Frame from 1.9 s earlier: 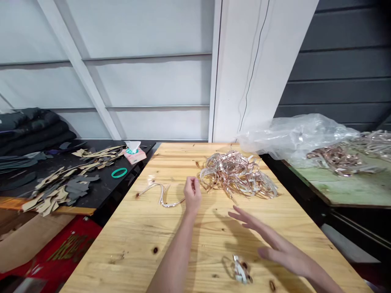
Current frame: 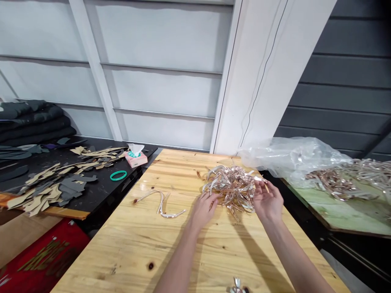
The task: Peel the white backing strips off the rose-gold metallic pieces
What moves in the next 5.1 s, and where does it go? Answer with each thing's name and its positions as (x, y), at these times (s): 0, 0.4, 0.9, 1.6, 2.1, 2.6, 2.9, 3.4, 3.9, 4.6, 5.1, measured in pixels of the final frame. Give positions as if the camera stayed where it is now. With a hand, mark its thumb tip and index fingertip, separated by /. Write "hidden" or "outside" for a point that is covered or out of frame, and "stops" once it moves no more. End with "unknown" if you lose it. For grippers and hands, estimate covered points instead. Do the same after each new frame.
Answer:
rose-gold strip with white backing: (254, 185) (267, 197) (219, 219) (231, 218) (227, 220) (229, 219) (229, 219) (228, 219) (231, 208) (237, 214) (237, 213)
left hand: (217, 201)/(222, 197) (220, 200)/(220, 185) (237, 205)/(233, 210) (234, 206)/(231, 220) (236, 205)/(231, 220) (241, 205)/(236, 217) (237, 205)/(234, 215) (239, 208)/(235, 217) (236, 206)/(228, 216) (244, 218)/(237, 223) (241, 216)/(240, 226)
right hand: (269, 183)/(268, 184) (289, 198)/(289, 197) (243, 222)/(242, 224) (263, 219)/(255, 226) (240, 210)/(237, 216) (242, 209)/(236, 213) (240, 210)/(234, 213) (239, 212)/(237, 215) (244, 214)/(239, 218) (246, 218)/(240, 221) (246, 219)/(244, 226)

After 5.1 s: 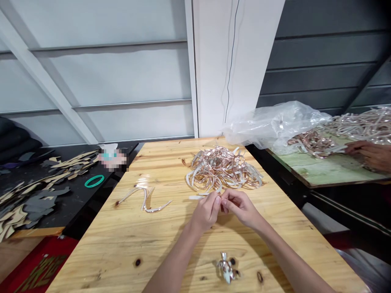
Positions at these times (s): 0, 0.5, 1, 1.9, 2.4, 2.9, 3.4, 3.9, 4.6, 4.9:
rose-gold strip with white backing: (215, 196) (217, 198) (218, 195) (222, 195) (224, 197) (226, 198) (230, 195) (216, 191) (219, 195) (221, 194)
left hand: (219, 198)/(220, 208) (216, 195)/(220, 203) (212, 193)/(218, 201) (216, 191)/(223, 203) (223, 195)/(228, 205) (223, 193)/(228, 205) (221, 191)/(223, 200) (210, 192)/(218, 193) (217, 193)/(222, 201) (215, 190)/(221, 200)
right hand: (222, 201)/(222, 207) (223, 198)/(224, 203) (231, 185)/(229, 199) (232, 185)/(236, 197) (229, 189)/(234, 202) (238, 182)/(244, 193) (256, 177)/(261, 189) (224, 187)/(229, 189) (226, 188)/(227, 198) (233, 183)/(239, 193)

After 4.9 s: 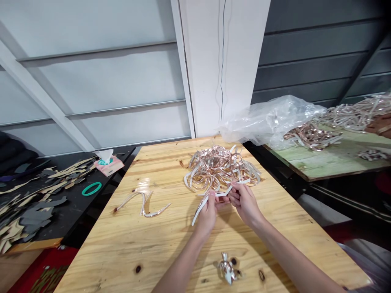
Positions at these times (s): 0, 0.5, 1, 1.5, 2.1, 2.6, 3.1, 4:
rose-gold strip with white backing: (219, 195) (219, 194) (224, 200) (229, 201) (226, 201) (225, 201) (205, 205) (205, 213)
right hand: (230, 183)/(236, 193) (239, 178)/(246, 187) (234, 184)/(241, 193) (249, 176)/(257, 186) (253, 177)/(262, 184) (251, 174)/(261, 181) (280, 149)/(293, 160) (233, 279)/(216, 251)

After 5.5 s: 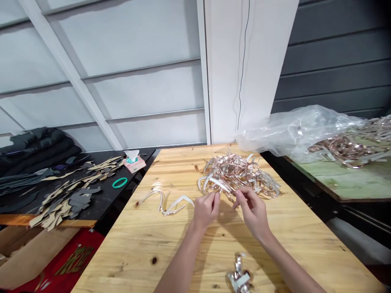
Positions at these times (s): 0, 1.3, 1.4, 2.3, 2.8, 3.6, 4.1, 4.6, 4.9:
rose-gold strip with white backing: (220, 185) (216, 202) (214, 200) (228, 203) (231, 198) (227, 199) (235, 200) (234, 204) (231, 200)
right hand: (237, 195)/(235, 197) (224, 203)/(224, 208) (224, 203)/(223, 207) (232, 203)/(235, 208) (247, 196)/(249, 198) (230, 199)/(232, 208) (246, 187)/(252, 199) (244, 190)/(250, 201) (257, 185)/(261, 196)

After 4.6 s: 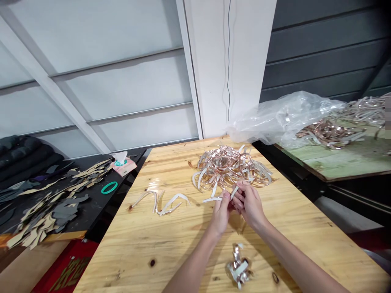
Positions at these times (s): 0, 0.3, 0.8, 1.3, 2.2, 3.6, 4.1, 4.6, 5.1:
rose-gold strip with white backing: (227, 197) (224, 193) (213, 195) (215, 193) (223, 193) (234, 195) (228, 192) (225, 197) (214, 191)
right hand: (236, 182)/(243, 193) (249, 176)/(253, 186) (230, 182)/(234, 188) (223, 194)/(226, 201) (241, 178)/(244, 185) (258, 177)/(270, 179) (252, 169)/(260, 173) (241, 178)/(251, 187) (238, 180)/(247, 190)

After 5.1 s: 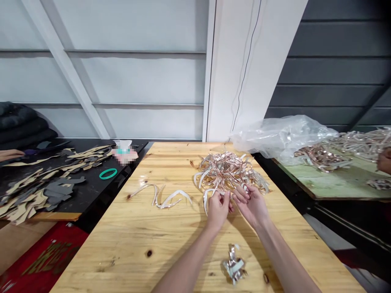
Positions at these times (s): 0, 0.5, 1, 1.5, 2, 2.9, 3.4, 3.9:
rose-gold strip with white backing: (218, 191) (222, 190) (221, 190) (215, 185) (175, 192) (173, 204) stops
left hand: (230, 191)/(229, 198) (234, 195)/(233, 208) (235, 197)/(228, 205) (226, 189)/(224, 199) (173, 179)/(182, 184) (214, 183)/(216, 194) stops
right hand: (244, 184)/(250, 194) (232, 203)/(235, 210) (231, 212)/(235, 216) (252, 188)/(248, 188) (229, 255)/(219, 235) (231, 159)/(234, 158) (248, 142)/(252, 140) (234, 158)/(240, 168)

